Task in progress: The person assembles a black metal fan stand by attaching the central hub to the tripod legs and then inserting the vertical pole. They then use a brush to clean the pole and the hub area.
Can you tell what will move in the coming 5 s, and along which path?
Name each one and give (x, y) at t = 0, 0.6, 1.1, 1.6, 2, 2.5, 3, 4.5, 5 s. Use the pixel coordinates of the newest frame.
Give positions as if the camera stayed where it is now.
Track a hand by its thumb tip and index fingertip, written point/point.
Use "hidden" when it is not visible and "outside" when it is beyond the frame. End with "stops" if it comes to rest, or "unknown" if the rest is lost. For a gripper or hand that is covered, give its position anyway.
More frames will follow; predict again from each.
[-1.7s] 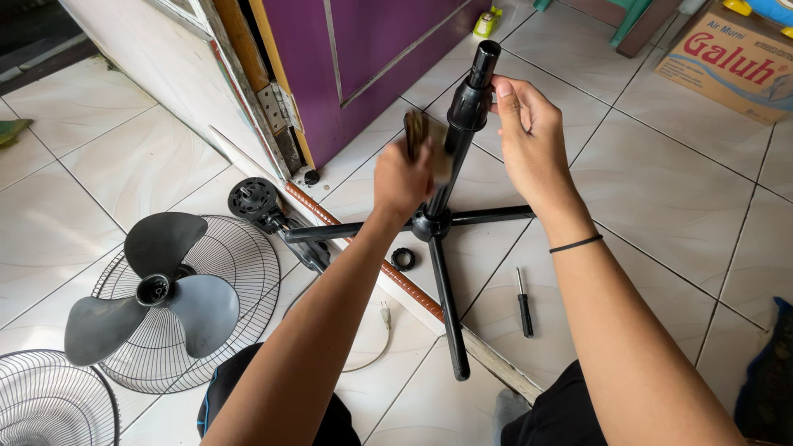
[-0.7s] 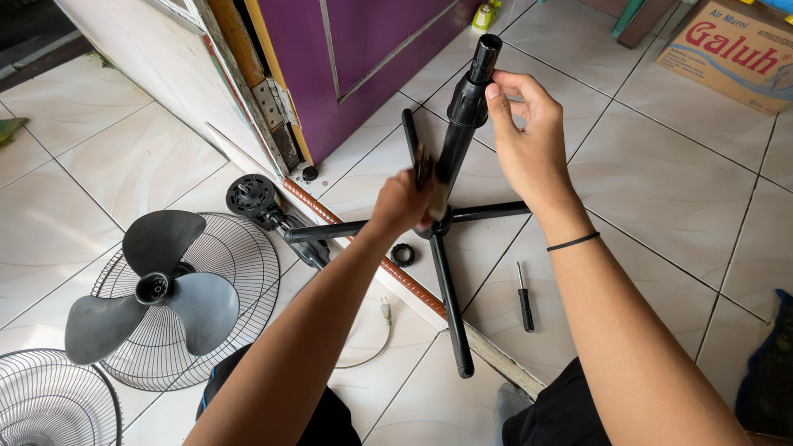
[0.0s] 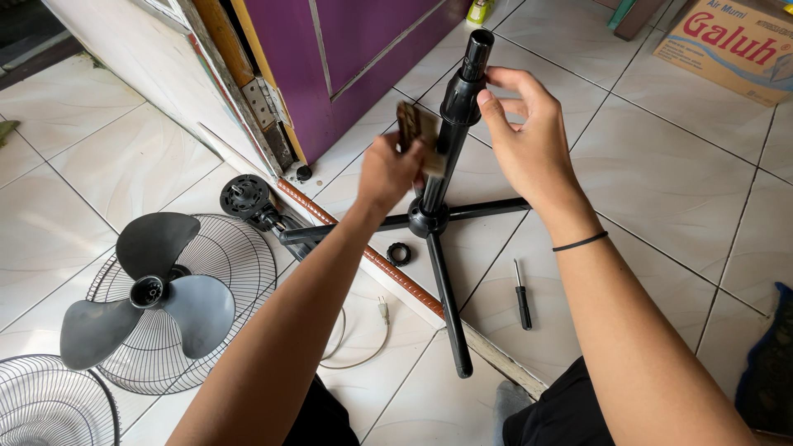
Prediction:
wide flat brush with pale bristles: (420, 138) (439, 115) (514, 127) (463, 185) (446, 231) (455, 205) (449, 223) (456, 210) (452, 222)
left hand: (424, 136)/(420, 142) (459, 144)/(435, 164) (478, 113)/(447, 87) (482, 111)/(449, 93) (482, 111)/(451, 92) (482, 114)/(450, 95) (488, 115)/(456, 94) (478, 112)/(446, 90) (480, 106)/(455, 89)
right hand: (476, 97)/(489, 72) (440, 173)/(450, 109) (532, 111)/(523, 116) (474, 179)/(472, 189) (444, 214)/(457, 211) (466, 195)/(463, 204) (451, 212)/(452, 216) (455, 206)/(457, 210) (453, 214)/(457, 221)

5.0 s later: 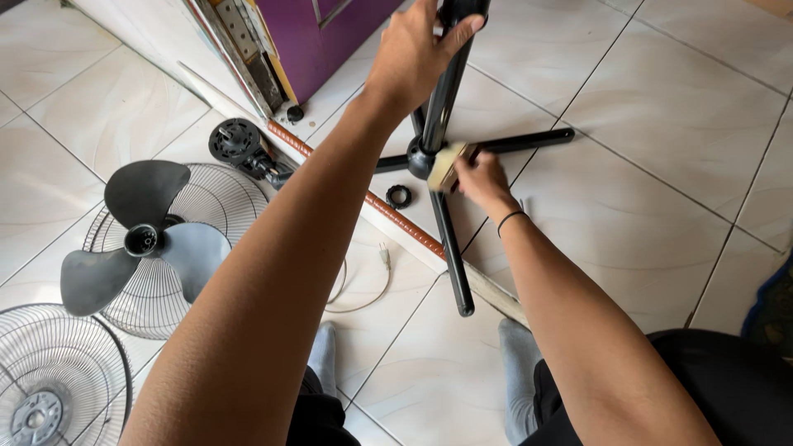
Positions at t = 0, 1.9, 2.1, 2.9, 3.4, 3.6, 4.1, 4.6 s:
wide flat brush with pale bristles: (452, 166) (433, 167) (430, 171) (454, 196) (462, 190) (462, 190) (462, 190) hidden
black plastic ring nut: (398, 196) (398, 196) (398, 196) (398, 196) (390, 197) (379, 190) (315, 121) (310, 111)
black metal fan stand with cross legs: (440, 107) hidden (409, 108) (404, 89) stops
right hand: (454, 158)/(458, 166) (442, 157)/(446, 174) (440, 157)/(449, 177) (444, 172)/(454, 164) (389, 215)/(389, 181) (380, 207)/(379, 173) (323, 139)/(326, 115) (321, 132)/(328, 106)

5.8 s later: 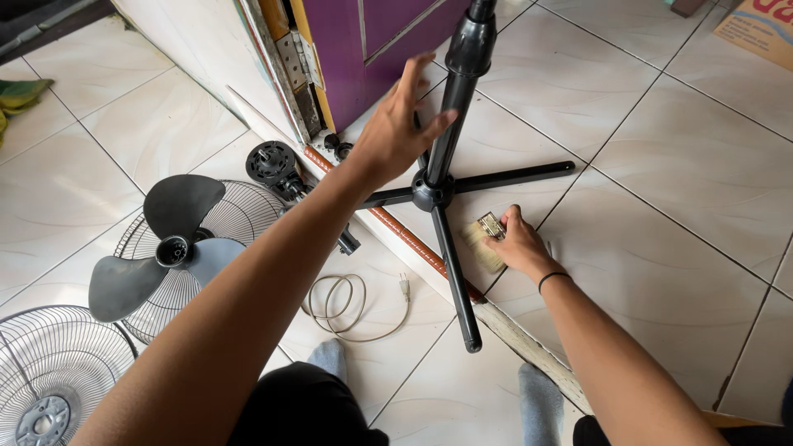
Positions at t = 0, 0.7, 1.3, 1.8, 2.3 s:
wide flat brush with pale bristles: (487, 238) (460, 190) (450, 205) stops
black metal fan stand with cross legs: (446, 134) (449, 140) (452, 150) (449, 151) (445, 149)
left hand: (455, 115)/(425, 55) (481, 58)/(460, 35) (490, 62)/(470, 12) (490, 61)/(472, 13) (487, 61)/(470, 21)
right hand: (484, 240)/(506, 221) (461, 187)/(475, 193) (455, 184)/(470, 190) (457, 192)/(468, 196) (447, 202)/(461, 203)

